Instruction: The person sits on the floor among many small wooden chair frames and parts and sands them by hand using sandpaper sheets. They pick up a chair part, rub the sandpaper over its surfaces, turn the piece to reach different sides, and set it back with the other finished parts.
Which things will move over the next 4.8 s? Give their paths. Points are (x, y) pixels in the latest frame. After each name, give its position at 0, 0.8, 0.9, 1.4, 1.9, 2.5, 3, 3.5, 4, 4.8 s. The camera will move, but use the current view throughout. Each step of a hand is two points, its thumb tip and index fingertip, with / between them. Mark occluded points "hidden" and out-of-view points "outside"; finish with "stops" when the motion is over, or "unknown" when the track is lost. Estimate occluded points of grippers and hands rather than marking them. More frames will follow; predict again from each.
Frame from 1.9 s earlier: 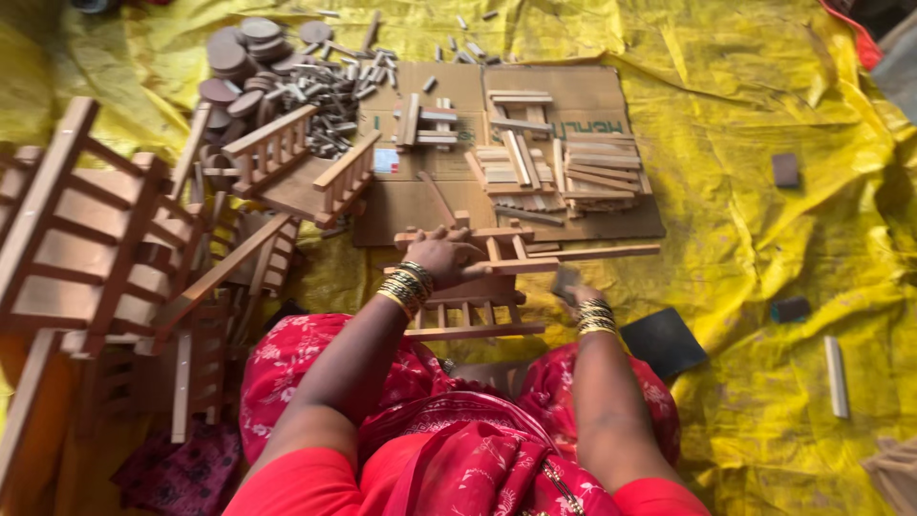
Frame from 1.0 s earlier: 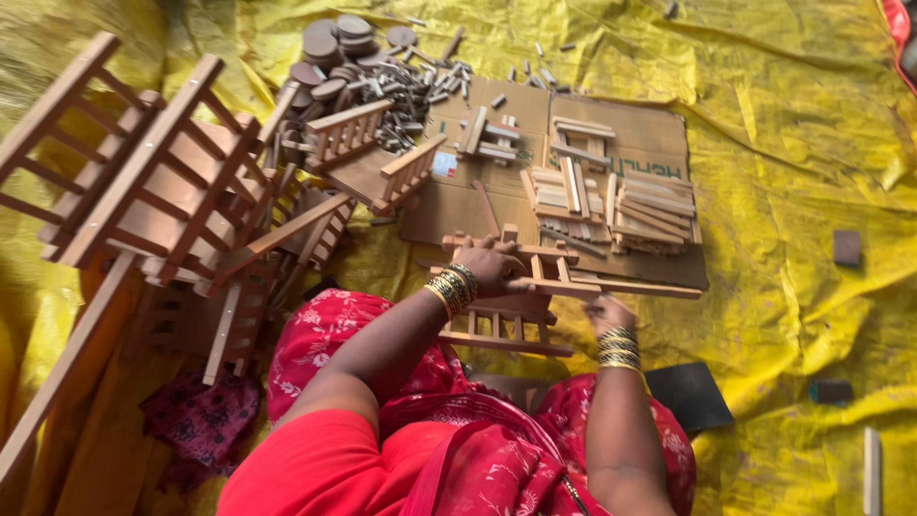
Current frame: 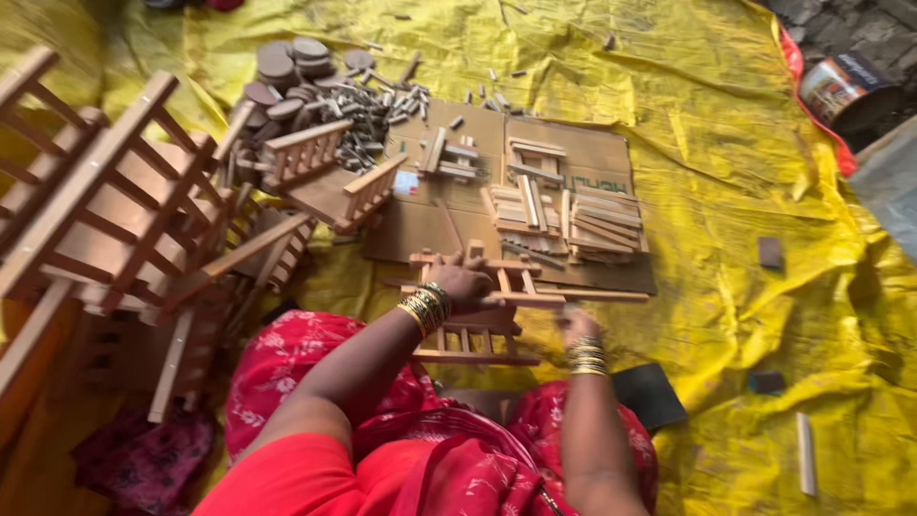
small grey sandpaper piece: (569, 310) (541, 317) (575, 308) (539, 310) (557, 309) (563, 316) (642, 324) (623, 316) (549, 311) (614, 306)
left hand: (503, 309)/(491, 292) (499, 311)/(491, 290) (500, 307)/(487, 290) (500, 310)/(488, 291) (492, 311)/(479, 291) (494, 316)/(482, 296) (489, 318)/(480, 298) (487, 318)/(476, 299) (504, 310)/(496, 289) (458, 292)/(459, 272)
right hand: (559, 303)/(563, 295) (539, 296)/(543, 291) (571, 297)/(576, 294) (535, 299)/(535, 291) (554, 297)/(558, 293) (564, 295)/(564, 290) (642, 312)/(644, 310) (623, 303)/(623, 299) (550, 300)/(545, 296) (621, 310)/(625, 308)

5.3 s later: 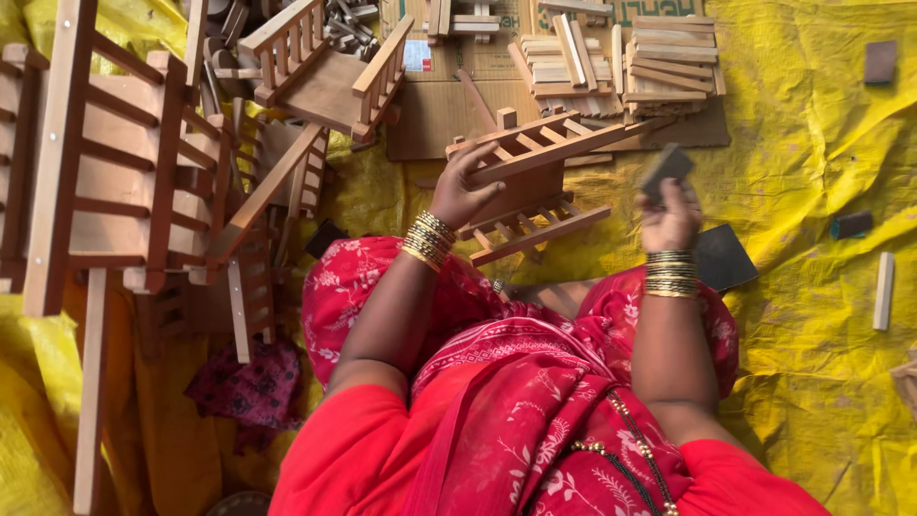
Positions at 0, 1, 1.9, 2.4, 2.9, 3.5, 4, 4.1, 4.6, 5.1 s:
small wooden frame with slatted rails and long pole: (527, 183) (544, 188) (550, 195) (537, 193) (537, 194) (535, 187) (547, 191) (545, 192) (538, 191) (538, 187)
small grey sandpaper piece: (665, 173) (597, 168) (611, 182) (580, 186) (548, 191) (556, 181) (616, 173) (581, 180) (657, 185) (682, 184)
left hand: (501, 186)/(496, 148) (515, 192)/(525, 167) (535, 200)/(531, 191) (511, 191)/(515, 187) (510, 196)/(516, 187) (505, 186)/(513, 180) (513, 189)/(524, 183) (508, 189)/(519, 183) (504, 187)/(513, 182) (505, 182)/(514, 177)
right hand: (668, 178)/(673, 165) (599, 164)/(600, 144) (609, 184)/(629, 171) (575, 186)/(600, 157) (551, 196)/(545, 182) (565, 188)/(560, 168) (606, 178)/(629, 154) (571, 189)/(593, 159) (645, 176)/(677, 153) (675, 183)/(682, 182)

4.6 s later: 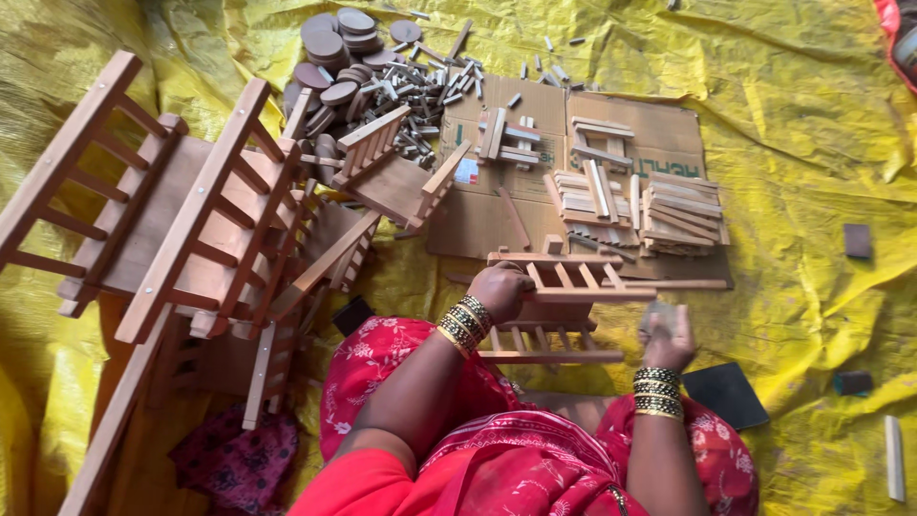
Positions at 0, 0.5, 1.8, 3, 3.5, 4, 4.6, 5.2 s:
small grey sandpaper piece: (661, 318) (683, 321) (630, 300) (592, 277) (562, 296) (552, 303) (604, 301) (604, 293)
left hand: (520, 297)/(529, 294) (522, 292)/(530, 289) (516, 295)/(523, 292) (520, 291)/(529, 292) (509, 304)/(513, 300) (542, 322)/(525, 312) (559, 322)/(552, 309) (537, 325)/(551, 283)
right hand: (650, 308)/(679, 292) (677, 319)/(683, 319) (622, 305)/(646, 291) (591, 300)/(596, 274) (568, 321)/(569, 292) (567, 319)/(563, 298) (621, 326)/(617, 298) (618, 312)/(613, 291)

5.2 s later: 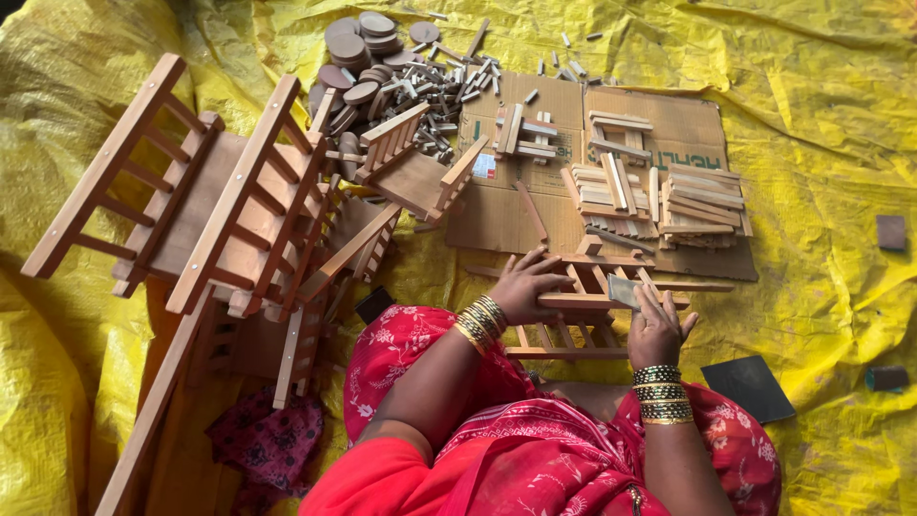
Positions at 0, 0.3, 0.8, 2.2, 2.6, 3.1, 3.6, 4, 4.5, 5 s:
small wooden frame with slatted rails and long pole: (580, 305) (579, 304) (583, 312) (566, 305) (550, 295) (541, 287) (540, 293) (537, 273) (552, 293) (565, 309)
small grey sandpaper piece: (626, 291) (589, 286) (666, 294) (674, 320) (660, 297) (664, 290) (669, 289) (670, 287) (685, 300) (670, 312)
left hand: (557, 322)/(571, 280) (565, 319)/(572, 270) (567, 318)/(561, 268) (528, 312)/(530, 263) (513, 304)/(521, 263) (541, 295)/(539, 279) (559, 311)/(539, 309) (554, 283)/(530, 287) (549, 330)/(541, 324) (558, 355)/(555, 339)
right hand: (640, 311)/(635, 289) (600, 304)/(598, 288) (667, 307)/(660, 291) (691, 324)/(690, 316) (673, 300)/(674, 291) (669, 296)/(679, 286) (675, 296)/(683, 286) (676, 293)/(683, 282) (693, 304)/(702, 298) (677, 316)/(686, 309)

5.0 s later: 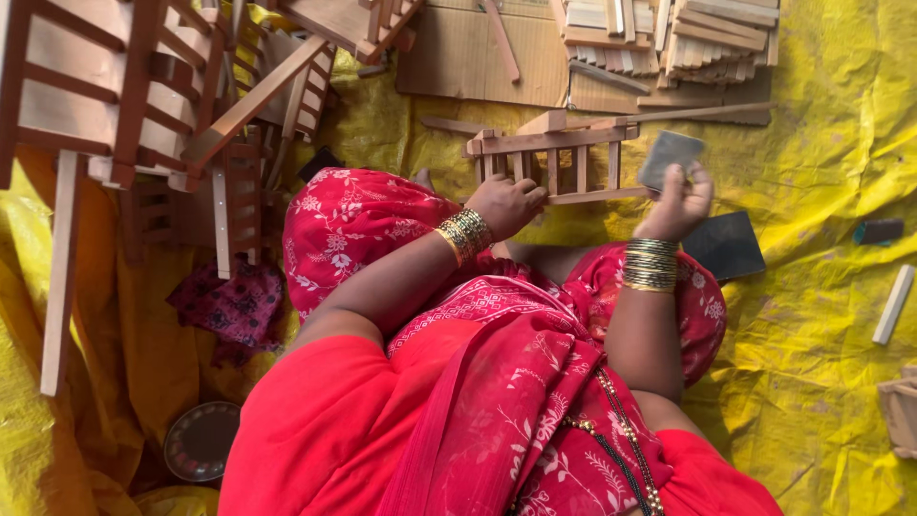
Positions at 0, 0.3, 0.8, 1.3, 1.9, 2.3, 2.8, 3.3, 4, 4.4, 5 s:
small wooden frame with slatted rails and long pole: (552, 161) (553, 166) (556, 160) (571, 150) (564, 160) (570, 171) (560, 176) (560, 173) (568, 161) (562, 155) (562, 153)
small grey sandpaper piece: (671, 161) (554, 174) (623, 155) (619, 150) (636, 162) (490, 196) (565, 181) (627, 178) (573, 160) (630, 157) (635, 157)
left hand: (541, 211)/(539, 195) (542, 215)/(540, 202) (554, 204)/(548, 194) (516, 112)/(502, 96) (519, 114)/(529, 114) (500, 133)/(514, 134) (498, 134)/(511, 139) (497, 135)/(507, 137) (507, 121)/(518, 120) (509, 115)/(521, 114) (510, 111)/(521, 115)
right hand: (677, 165)/(690, 157) (568, 181)/(576, 167) (624, 164)/(633, 160) (606, 154)/(610, 146) (642, 159)/(647, 165) (495, 212)/(499, 201) (552, 193)/(554, 199) (634, 183)/(633, 188) (565, 171)/(572, 174) (630, 154)/(636, 153) (638, 152)/(644, 152)

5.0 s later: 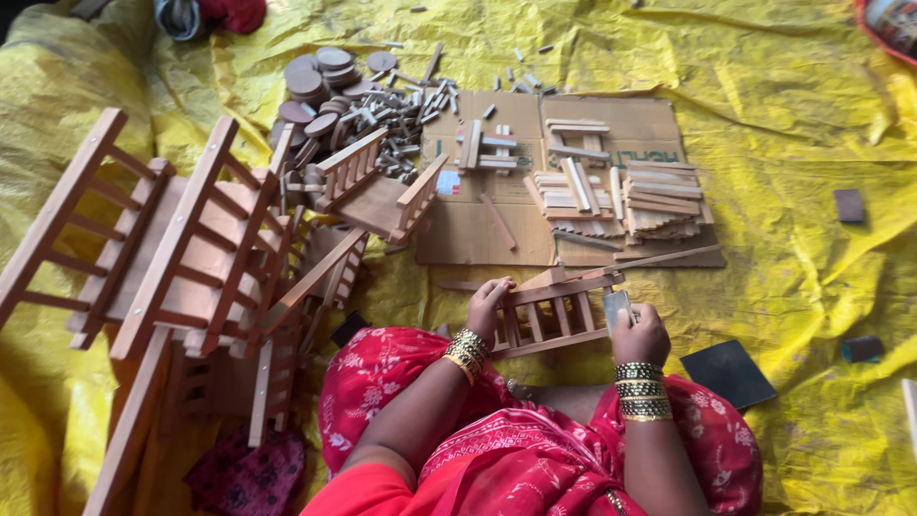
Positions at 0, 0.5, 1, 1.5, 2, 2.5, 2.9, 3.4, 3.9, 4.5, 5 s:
small grey sandpaper piece: (618, 310) (581, 310) (528, 319) (503, 333) (530, 324) (605, 310) (588, 310) (517, 331) (524, 331) (554, 322) (595, 312)
right hand: (620, 306)/(625, 305) (592, 309)/(594, 308) (533, 321)/(540, 329) (507, 335)/(510, 332) (527, 328)/(530, 327) (606, 311)/(609, 310) (596, 309)/(599, 309) (526, 327)/(529, 325) (521, 336)/(527, 331) (547, 321)/(551, 318) (605, 311)/(612, 309)

